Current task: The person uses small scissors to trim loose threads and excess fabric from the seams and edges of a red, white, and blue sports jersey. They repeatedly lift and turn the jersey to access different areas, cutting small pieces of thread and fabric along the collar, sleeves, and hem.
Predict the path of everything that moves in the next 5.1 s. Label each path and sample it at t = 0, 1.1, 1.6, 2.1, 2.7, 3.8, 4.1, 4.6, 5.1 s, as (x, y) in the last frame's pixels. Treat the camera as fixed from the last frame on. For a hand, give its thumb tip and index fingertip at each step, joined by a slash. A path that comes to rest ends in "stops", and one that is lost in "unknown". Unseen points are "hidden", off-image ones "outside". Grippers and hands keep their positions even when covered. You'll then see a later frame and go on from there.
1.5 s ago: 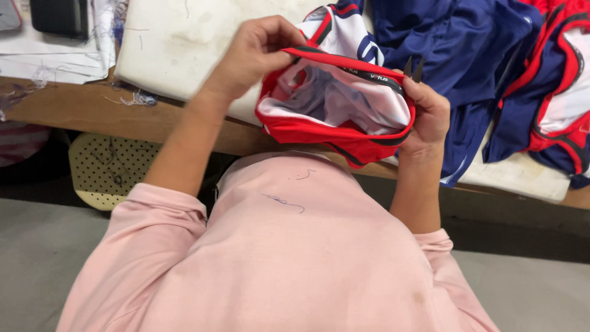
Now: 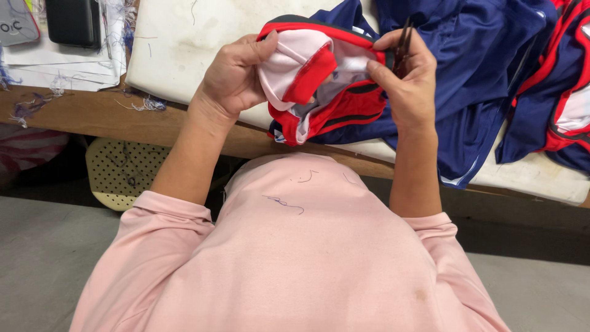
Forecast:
navy, red and white sports jersey: (360, 78) (383, 81) (379, 75) (336, 60) (333, 61) (348, 54) (353, 51) (353, 48) (349, 50)
small black thread snips: (402, 51) (501, 109) (499, 143) (435, 112) (375, 109) (345, 58) (328, 85) (336, 78) (316, 77)
right hand: (367, 64)/(381, 45) (495, 96)/(484, 102) (485, 145)/(489, 151) (422, 109)/(426, 119) (358, 106)/(364, 114) (322, 61)/(322, 55) (316, 85)/(322, 78) (322, 81)/(330, 73) (310, 76)/(316, 73)

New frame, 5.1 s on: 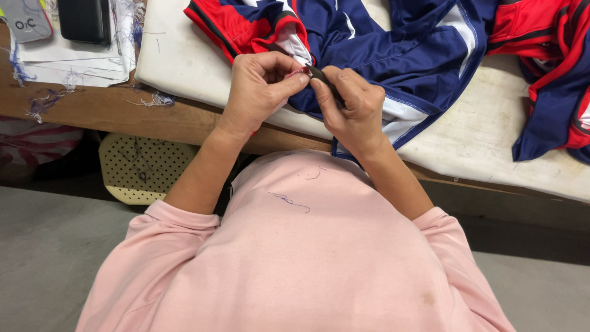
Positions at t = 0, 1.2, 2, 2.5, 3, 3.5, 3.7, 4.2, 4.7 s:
navy, red and white sports jersey: (355, 51) (338, 52) (277, 29) (285, 21) (284, 20) (288, 17) (288, 16) (291, 19) (285, 15)
small black thread snips: (322, 79) (362, 104) (380, 70) (388, 73) (377, 83) (378, 85) (380, 86) (374, 99) (378, 86)
left hand: (303, 81)/(302, 76) (339, 102)/(337, 86) (349, 60)/(349, 51) (353, 68)/(353, 70) (355, 70)/(355, 72) (353, 68)/(356, 63) (350, 75)/(350, 66) (347, 99)/(349, 87) (316, 54)/(316, 52)
right hand: (315, 78)/(321, 75) (343, 100)/(350, 88) (360, 57)/(358, 58) (380, 75)/(386, 64) (367, 81)/(379, 80) (372, 80)/(378, 80) (373, 83)/(375, 84) (367, 96)/(371, 97) (367, 89)/(374, 85)

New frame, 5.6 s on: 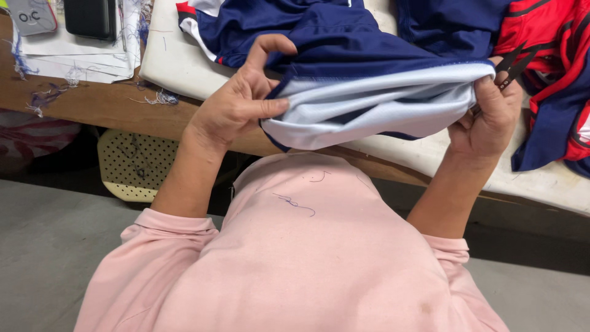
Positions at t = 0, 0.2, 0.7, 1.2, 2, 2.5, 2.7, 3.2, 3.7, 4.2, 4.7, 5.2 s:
navy, red and white sports jersey: (332, 69) (316, 55) (310, 48) (303, 53) (313, 54) (300, 56) (299, 50) (303, 55) (298, 80) (304, 82) (288, 79) (274, 75)
small black thread snips: (510, 70) (444, 87) (356, 130) (381, 120) (398, 103) (407, 101) (426, 98) (435, 105) (443, 111) (394, 107) (352, 95) (386, 82)
left hand: (289, 109)/(295, 64) (301, 110)/(326, 71) (325, 112)/(340, 58) (335, 106)/(332, 103) (310, 100)/(319, 91) (331, 97)/(350, 60) (381, 115)/(392, 90) (367, 156)/(405, 131) (201, 99)/(182, 67) (306, 72)/(325, 58) (324, 97)/(332, 84) (330, 111)/(339, 88)
right hand: (468, 75)/(471, 71) (427, 80)/(436, 75) (332, 112)/(343, 106) (355, 106)/(361, 96) (386, 97)/(390, 96) (394, 102)/(396, 93) (409, 103)/(415, 94) (422, 101)/(425, 90) (431, 114)/(442, 105) (387, 98)/(393, 98) (337, 101)/(349, 99) (369, 89)/(362, 95)

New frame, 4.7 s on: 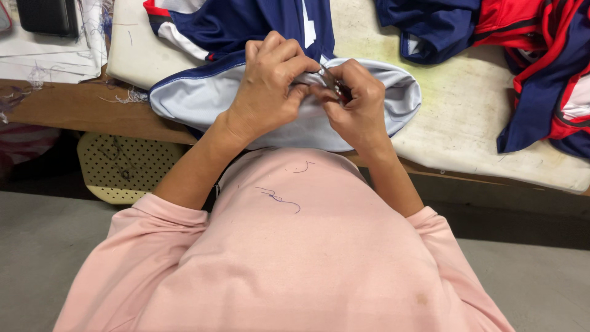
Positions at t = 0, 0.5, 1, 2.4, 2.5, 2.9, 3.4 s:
navy, red and white sports jersey: (267, 69) (251, 66) (257, 64) (263, 65) (263, 66) (261, 67) (278, 74)
small black thread snips: (335, 83) (369, 68) (391, 81) (349, 79) (347, 79) (340, 79) (357, 87)
left hand: (306, 87)/(313, 73) (312, 102)/(319, 77) (316, 92)/(320, 79) (311, 68)/(331, 54) (311, 71)/(335, 60) (310, 72)/(335, 62) unknown
right hand: (320, 91)/(332, 87) (351, 77)/(345, 84) (372, 100)/(363, 104) (337, 75)/(350, 75) (334, 72)/(346, 76) (332, 71)/(344, 78) (324, 82)/(344, 73)

